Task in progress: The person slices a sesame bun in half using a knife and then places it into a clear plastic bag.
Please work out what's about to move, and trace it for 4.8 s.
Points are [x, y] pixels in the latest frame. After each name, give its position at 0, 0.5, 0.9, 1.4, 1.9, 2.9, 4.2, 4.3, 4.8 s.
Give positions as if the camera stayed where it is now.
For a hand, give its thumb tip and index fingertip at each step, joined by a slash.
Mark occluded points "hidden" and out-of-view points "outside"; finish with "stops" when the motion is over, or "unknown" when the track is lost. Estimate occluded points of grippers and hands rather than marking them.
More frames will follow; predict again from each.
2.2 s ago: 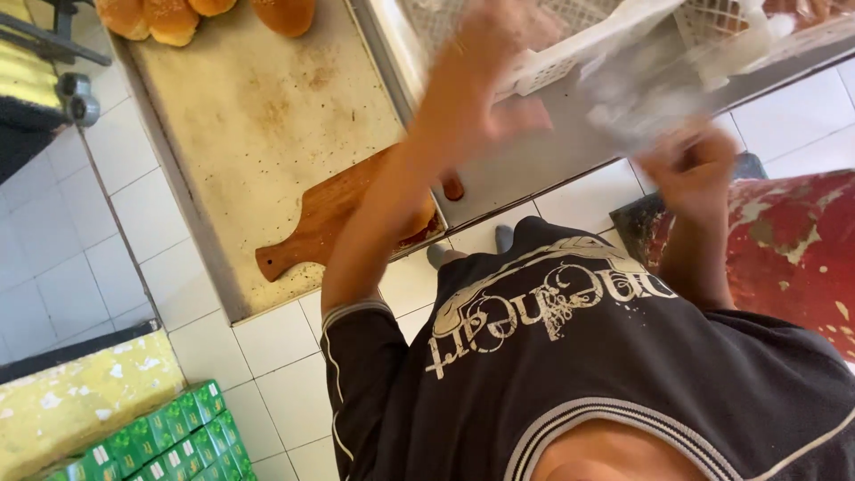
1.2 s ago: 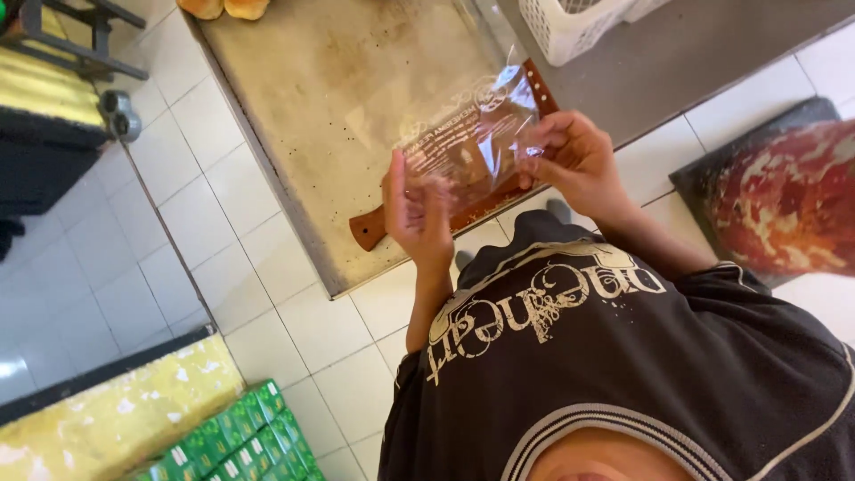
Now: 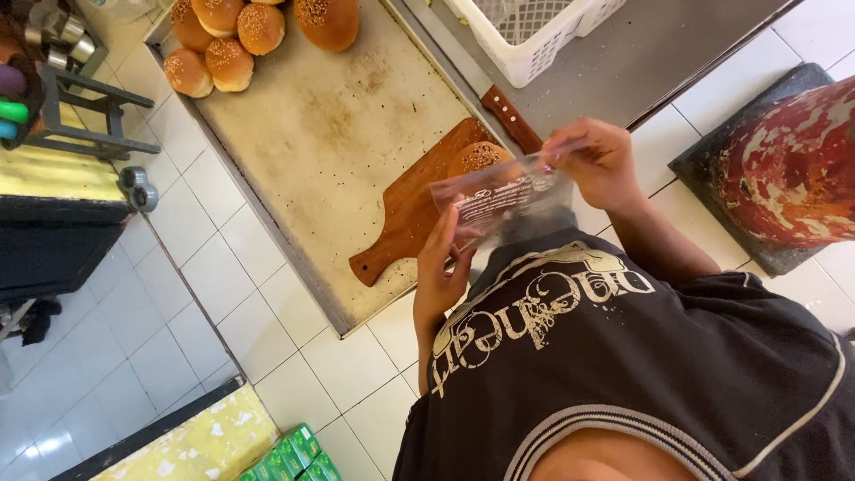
clear printed plastic bag: [502, 198] [494, 238] [480, 248] [421, 229] [341, 235] [416, 189] [439, 172] [460, 174] [460, 197]
round sesame bun: [482, 171] [482, 171] [482, 171] [474, 173] [480, 178] [469, 208] [451, 182] [466, 172] [456, 196]
left hand: [472, 247]/[455, 205] [442, 228]/[443, 219] [455, 230]/[462, 223] [384, 259]/[384, 233] [343, 279]/[325, 259] [431, 238]/[421, 202] [495, 239]/[510, 212] [510, 238]/[525, 209] [435, 234]/[434, 205]
right hand: [551, 157]/[553, 148] [526, 205]/[516, 202] [490, 248]/[474, 231] [465, 191]/[461, 165] [464, 173]/[459, 142] [470, 174]/[445, 170] [480, 180]/[519, 153] [479, 174]/[511, 145] [492, 160]/[482, 155]

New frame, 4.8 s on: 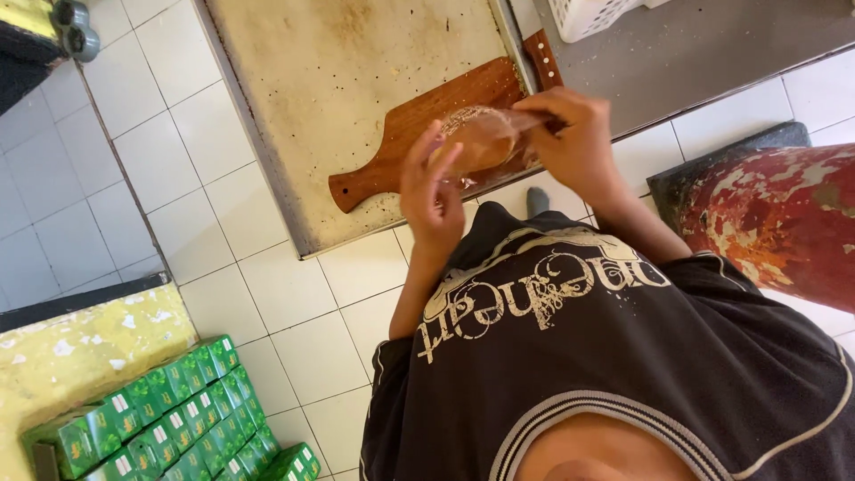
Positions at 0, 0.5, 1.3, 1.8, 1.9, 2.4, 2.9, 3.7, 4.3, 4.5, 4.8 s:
clear printed plastic bag: [481, 144] [446, 138] [458, 174] [486, 161] [488, 159] [547, 154] [589, 145] [626, 145] [624, 157] [633, 151] [624, 164]
round sesame bun: [478, 142] [449, 146] [460, 188] [487, 170] [493, 169] [549, 162] [591, 153] [621, 151] [623, 156] [626, 153] [619, 164]
left hand: [443, 178]/[454, 144] [398, 164]/[392, 138] [419, 153]/[438, 148] [434, 151]/[463, 155] [432, 150]/[459, 151] [485, 139]/[515, 137] [529, 125]/[563, 111] [545, 140]/[557, 114] [513, 138]/[527, 158] [529, 137]/[538, 134] [551, 124]/[551, 114]
right hand: [526, 112]/[518, 103] [480, 173]/[467, 94] [482, 154]/[473, 144] [550, 167]/[533, 143] [587, 114]/[556, 103] [605, 157]/[607, 144] [658, 144]/[656, 86] [699, 74]/[680, 66] [716, 76]/[717, 100] [703, 88]/[704, 95] [702, 109]/[720, 80]

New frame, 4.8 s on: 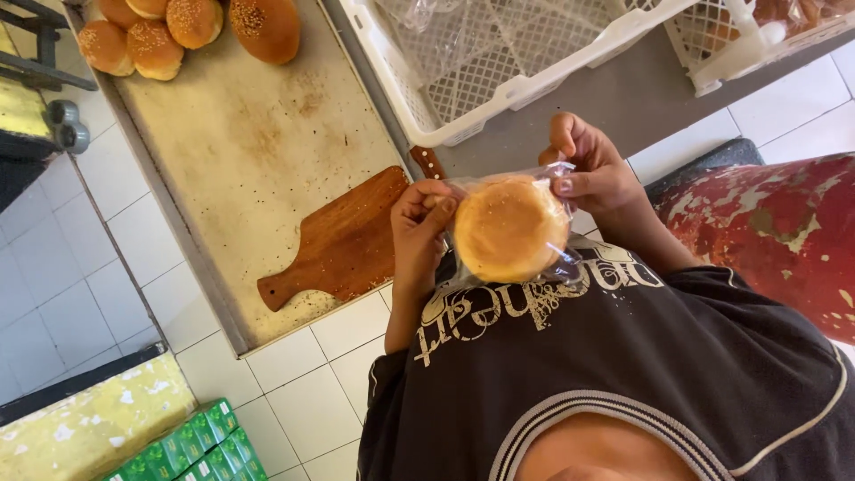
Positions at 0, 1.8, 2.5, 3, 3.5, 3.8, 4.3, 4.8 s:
round sesame bun: [265, 27] [265, 27] [265, 27] outside [338, 125] [361, 180] [380, 200] [388, 186]
long knife with wooden handle: [413, 138] [413, 138] [413, 138] [413, 138] [413, 138] [418, 108] [449, 156] [446, 201]
left hand: [448, 201]/[447, 194] [322, 219]/[323, 207] [335, 22]/outside outside [365, 159]/[338, 103] [391, 211]/[355, 153] [413, 219]/[362, 170] [419, 202]/[367, 153]
right hand: [558, 181]/[569, 157] outside [475, 147]/[477, 144] [489, 155]/[494, 153] [456, 159]/[462, 129] [462, 172]/[467, 133] [491, 202]/[496, 199] [478, 239]/[463, 218]

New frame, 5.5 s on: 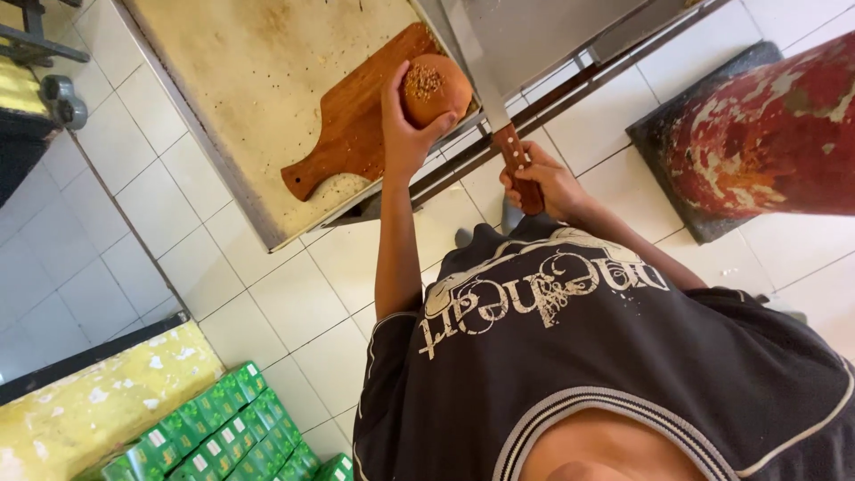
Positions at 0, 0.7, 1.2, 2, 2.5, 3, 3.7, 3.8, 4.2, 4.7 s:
long knife with wooden handle: [497, 118] [491, 134] [487, 130] [488, 131] [488, 140] [479, 121] [478, 139] [486, 144] [482, 126] [484, 145]
right hand: [518, 172]/[506, 152] [519, 187]/[505, 166] [516, 175]/[501, 155] [508, 171]/[497, 164] [513, 182]/[504, 176] [504, 161]/[496, 158] [503, 179]/[497, 175] [509, 185]/[502, 180] [502, 167]/[496, 167] [502, 180]/[497, 179]

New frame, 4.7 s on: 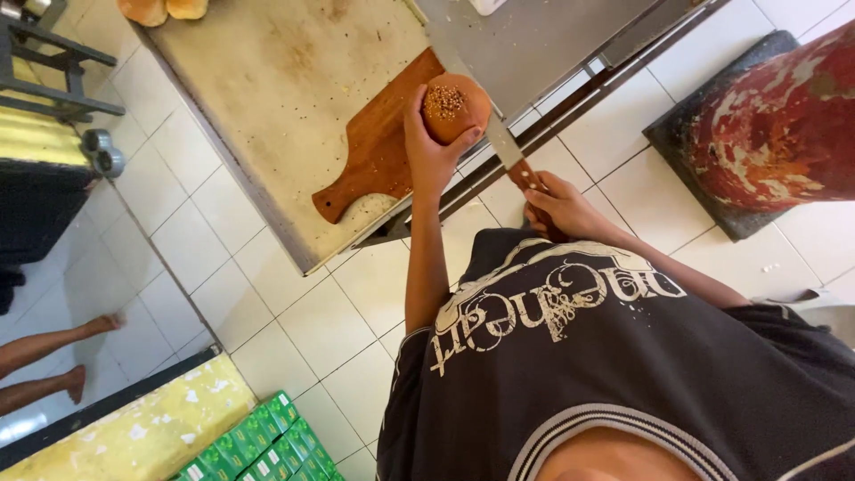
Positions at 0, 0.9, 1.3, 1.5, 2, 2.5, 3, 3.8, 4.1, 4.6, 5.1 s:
round sesame bun: [454, 108] [456, 111] [468, 91] stops
long knife with wooden handle: [509, 154] [495, 172] [520, 133] [503, 40] [473, 29] [477, 60] stops
clear printed plastic bag: hidden hidden hidden hidden hidden hidden outside [386, 235] [391, 208] [414, 166] [393, 164]
left hand: [477, 125]/[421, 84] [487, 127]/[416, 83] [373, 172]/[320, 186] [356, 177]/[322, 184] [360, 184]/[338, 181] [355, 187]/[339, 186] [346, 166]/[323, 158] [304, 274]/[304, 257] [335, 257]/[325, 252] [348, 168]/[338, 146] [333, 181]/[341, 168]
right hand: [526, 187]/[521, 187] [529, 195]/[525, 200] [566, 159]/[552, 153] [523, 86]/[528, 71] [502, 79]/[501, 55] outside outside [439, 208]/[431, 200] [442, 173]/[437, 167] [450, 118]/[449, 119] [481, 100]/[492, 70]

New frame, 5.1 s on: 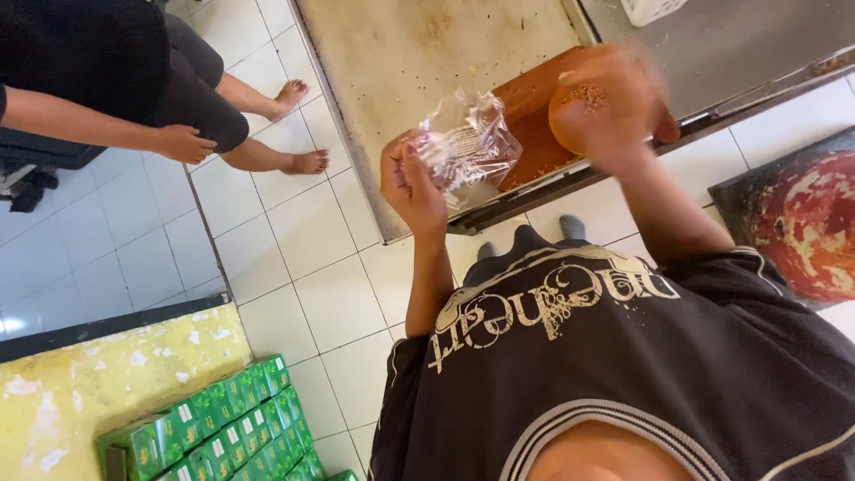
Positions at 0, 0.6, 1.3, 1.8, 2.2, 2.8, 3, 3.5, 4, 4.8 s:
round sesame bun: [585, 115] [585, 115] [585, 115] [585, 115] [585, 115] [585, 115] [585, 115] [585, 115] [545, 126] [495, 190]
clear printed plastic bag: [465, 144] [469, 149] [422, 141] [443, 159] [459, 174] [457, 185] [438, 115] [448, 146] [449, 147] [456, 137]
left hand: [408, 146]/[418, 137] [409, 159]/[418, 153] [357, 203]/[371, 206] [351, 185]/[354, 151] [380, 171]/[391, 163] [382, 170]/[381, 162] [422, 160]/[393, 151] [416, 180]/[422, 168] [410, 186]/[415, 188] [427, 175]/[429, 148]
right hand: [563, 102]/[583, 76] [504, 114]/[507, 110] [465, 205]/[447, 173] [503, 175]/[501, 170] [516, 166]/[504, 141] [509, 147]/[499, 168] [516, 120]/[494, 133] [495, 149]/[463, 153] [548, 106]/[545, 68] [569, 157]/[505, 137]

